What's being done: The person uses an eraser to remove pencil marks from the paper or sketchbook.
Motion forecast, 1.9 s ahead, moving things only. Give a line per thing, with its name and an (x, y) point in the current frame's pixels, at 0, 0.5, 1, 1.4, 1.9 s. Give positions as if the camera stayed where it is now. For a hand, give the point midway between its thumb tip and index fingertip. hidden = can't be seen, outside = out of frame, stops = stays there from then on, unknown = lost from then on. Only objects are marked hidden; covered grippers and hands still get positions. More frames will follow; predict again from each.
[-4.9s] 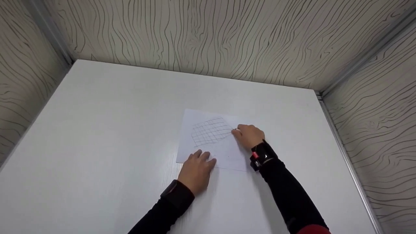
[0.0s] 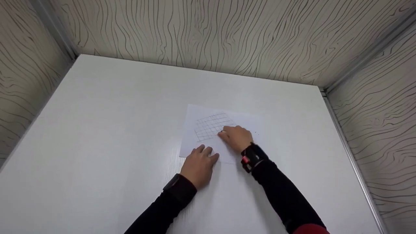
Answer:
small white eraser: (222, 131) (224, 129) (216, 134) (242, 119) (240, 126)
left hand: (220, 165) (219, 164) (220, 164) (219, 165) (208, 161)
right hand: (230, 140) (232, 136) (225, 139) (247, 129) (245, 137)

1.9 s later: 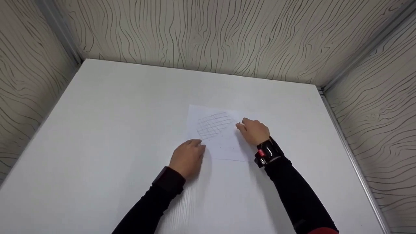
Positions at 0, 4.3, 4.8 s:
small white eraser: (240, 124) (220, 124) (219, 124)
right hand: (245, 134) (226, 135) (226, 133)

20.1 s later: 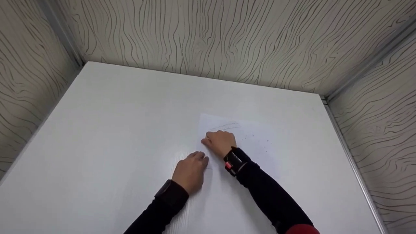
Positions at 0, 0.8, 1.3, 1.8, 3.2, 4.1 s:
small white eraser: (206, 138) (212, 134) (208, 142) hidden (219, 143) (220, 143)
white sheet of paper with pencil marks: (237, 145) (237, 146) (237, 145) (237, 145) (239, 156) (237, 156)

